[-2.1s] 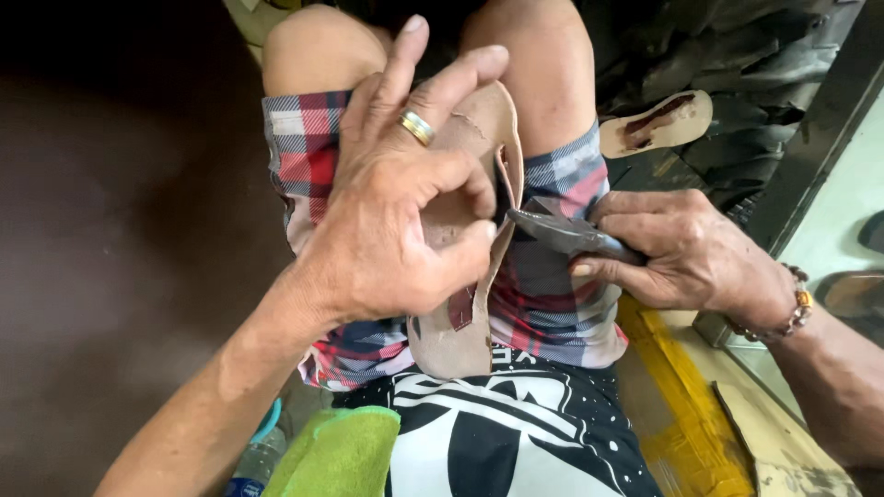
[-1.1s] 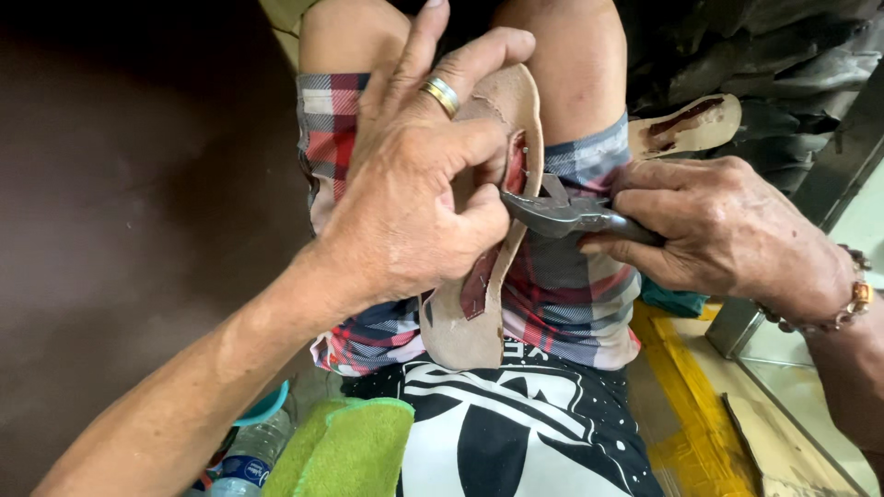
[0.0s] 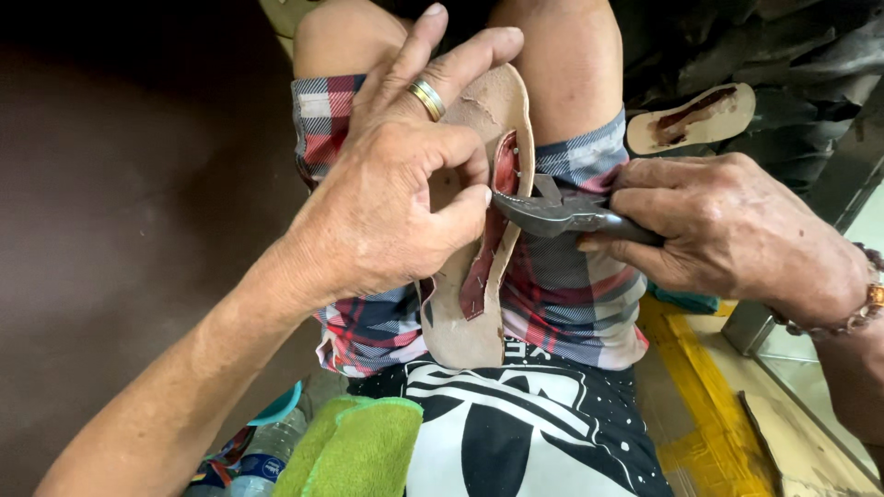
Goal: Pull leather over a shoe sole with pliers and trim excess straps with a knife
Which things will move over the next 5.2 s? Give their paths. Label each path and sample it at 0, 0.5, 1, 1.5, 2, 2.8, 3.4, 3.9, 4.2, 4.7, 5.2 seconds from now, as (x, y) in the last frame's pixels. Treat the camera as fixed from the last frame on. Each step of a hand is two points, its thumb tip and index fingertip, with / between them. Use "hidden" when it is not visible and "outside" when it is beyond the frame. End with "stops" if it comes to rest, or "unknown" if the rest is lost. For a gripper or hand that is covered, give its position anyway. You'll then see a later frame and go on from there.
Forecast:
metal lasting pliers: (576, 217) (585, 230) (595, 229) (571, 218) (580, 215) (590, 214) (594, 210) (591, 208) (592, 209) (601, 206) (613, 206)
tan sandal sole with dark red leather strap: (467, 215) (476, 221) (479, 206) (467, 210) (475, 211) (484, 215) (481, 212) (481, 211) (483, 212) (482, 212) (486, 219)
left hand: (465, 188)/(455, 206) (480, 215)/(480, 200) (474, 199)/(484, 198) (486, 187)/(471, 205) (472, 195)/(472, 196) (496, 191)/(487, 194) (495, 193)/(496, 206) (505, 183)/(490, 200) (495, 189)/(490, 190) (514, 179)/(503, 180) (549, 214)/(583, 205)
right hand: (593, 249)/(627, 220) (602, 259)/(635, 235) (606, 259)/(646, 247) (587, 243)/(644, 230) (590, 244)/(642, 224) (592, 230)/(637, 213) (592, 246)/(625, 216) (591, 242)/(627, 213) (590, 242)/(639, 218) (600, 241)/(653, 225) (603, 246)/(667, 223)

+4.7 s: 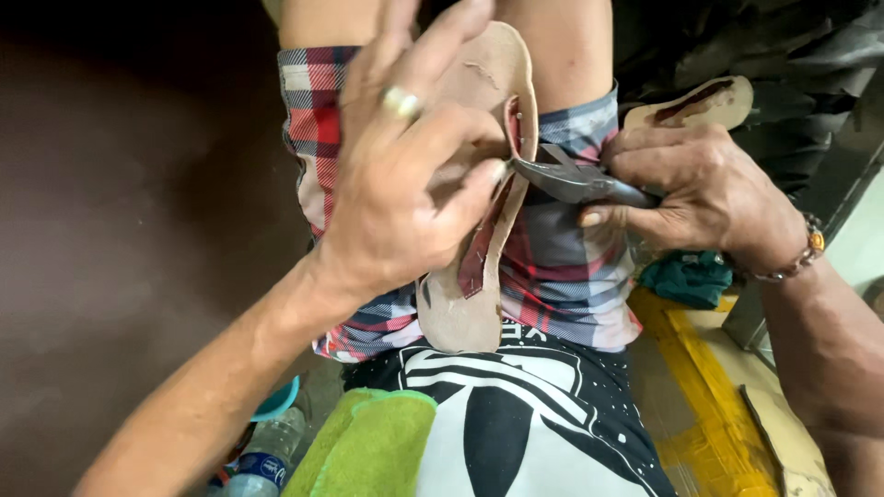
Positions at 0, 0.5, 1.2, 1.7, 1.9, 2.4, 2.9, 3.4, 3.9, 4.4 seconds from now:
metal lasting pliers: (588, 184) (600, 183) (597, 181) (609, 192) (612, 191) (603, 186) (611, 190) (611, 178) (620, 198) (611, 212)
tan sandal sole with dark red leather strap: (467, 186) (466, 186) (474, 186) (481, 184) (484, 178) (482, 174) (487, 182) (479, 184) (475, 185) (470, 187)
left hand: (499, 153)/(486, 154) (530, 182)/(560, 166) (540, 199)/(589, 210) (533, 182)/(557, 198) (532, 185)/(562, 196) (551, 215)/(578, 203) (539, 241)/(555, 227) (544, 187)/(498, 185) (503, 165)/(489, 182) (504, 169)/(492, 183)
right hand: (587, 218)/(641, 202) (590, 223)/(654, 200) (606, 212)/(641, 199) (610, 236)/(651, 214) (613, 236)/(643, 212) (608, 230)/(635, 207) (622, 236)/(662, 217) (616, 231)/(652, 211) (636, 259)/(653, 235) (623, 269)/(644, 234)

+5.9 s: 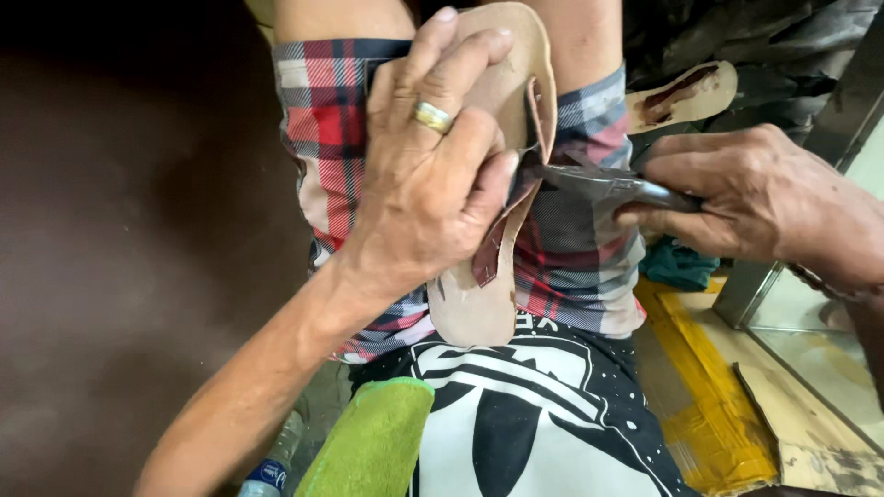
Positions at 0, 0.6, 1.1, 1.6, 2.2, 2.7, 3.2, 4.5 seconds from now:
metal lasting pliers: (615, 186) (615, 186) (621, 195) (619, 199) (609, 222) (613, 225) (613, 207) (615, 224)
left hand: (505, 140)/(487, 150) (521, 198)/(527, 192) (512, 206)/(518, 219) (497, 190)/(500, 215) (501, 195)/(512, 205) (515, 191)/(507, 221) (496, 194)/(525, 214) (496, 174)/(537, 149)
right hand: (630, 232)/(641, 204) (617, 224)/(653, 206) (625, 231)/(677, 211) (636, 256)/(668, 237) (623, 275)/(653, 248) (627, 276)/(672, 268) (624, 247)/(671, 229) (633, 281)/(676, 291)

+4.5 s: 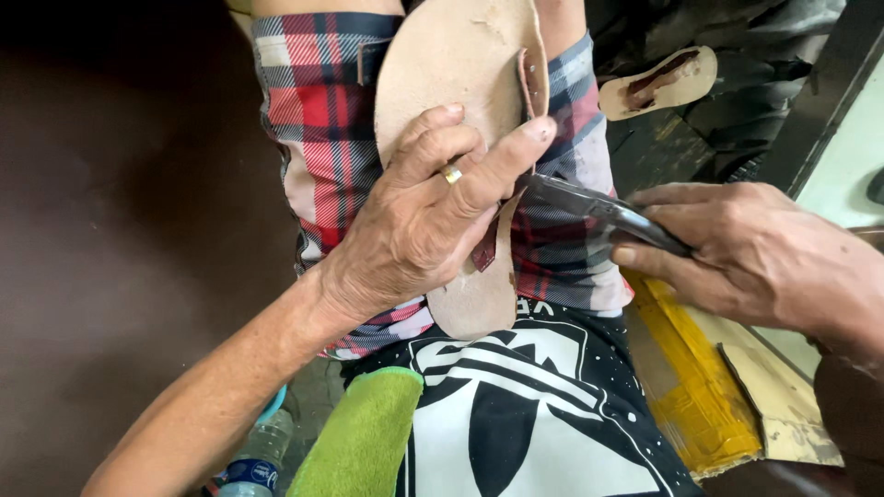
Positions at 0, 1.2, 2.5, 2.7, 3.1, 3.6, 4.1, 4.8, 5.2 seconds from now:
metal lasting pliers: (605, 210) (587, 230) (577, 209) (575, 202) (580, 204) (581, 209) (583, 226) (576, 235) (594, 240)
left hand: (486, 161)/(529, 132) (466, 166)/(556, 154) (495, 200)/(531, 187) (503, 199)/(537, 185) (505, 193)/(555, 185) (499, 196)/(531, 224) (493, 182)/(514, 167) (484, 178)/(509, 160) (499, 188)/(516, 164)
right hand: (625, 267)/(667, 275) (609, 263)/(609, 262) (591, 248)/(630, 242) (587, 242)/(633, 234) (592, 244)/(629, 236) (612, 249)/(655, 236) (606, 277)/(655, 275) (595, 277)/(627, 270) (631, 309)/(665, 307)

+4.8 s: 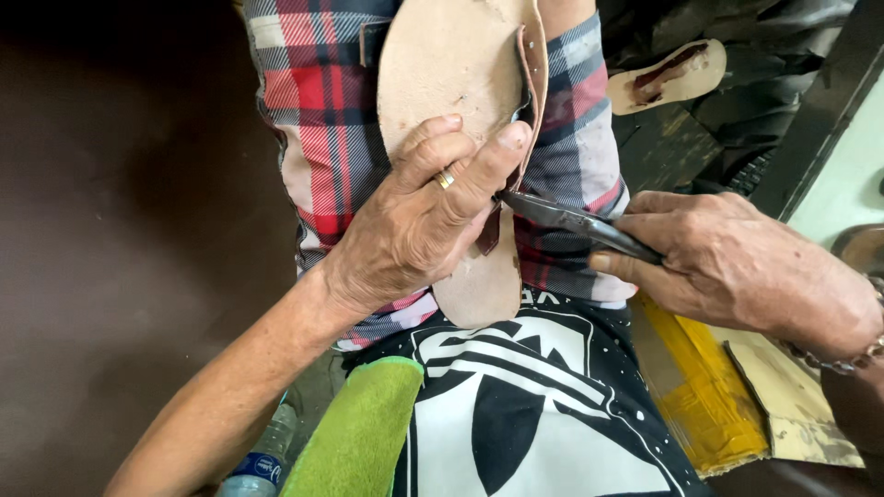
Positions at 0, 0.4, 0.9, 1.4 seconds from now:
metal lasting pliers: (580, 224) (598, 227) (608, 249) (592, 247)
tan sandal sole with dark red leather strap: (468, 149) (471, 149) (495, 199) (491, 192)
left hand: (486, 163)/(510, 140) (500, 171)/(517, 143) (521, 220)/(538, 170) (520, 207)/(571, 199)
right hand: (598, 265)/(632, 259) (635, 297)/(670, 295) (638, 310)/(668, 325) (609, 290)/(630, 304)

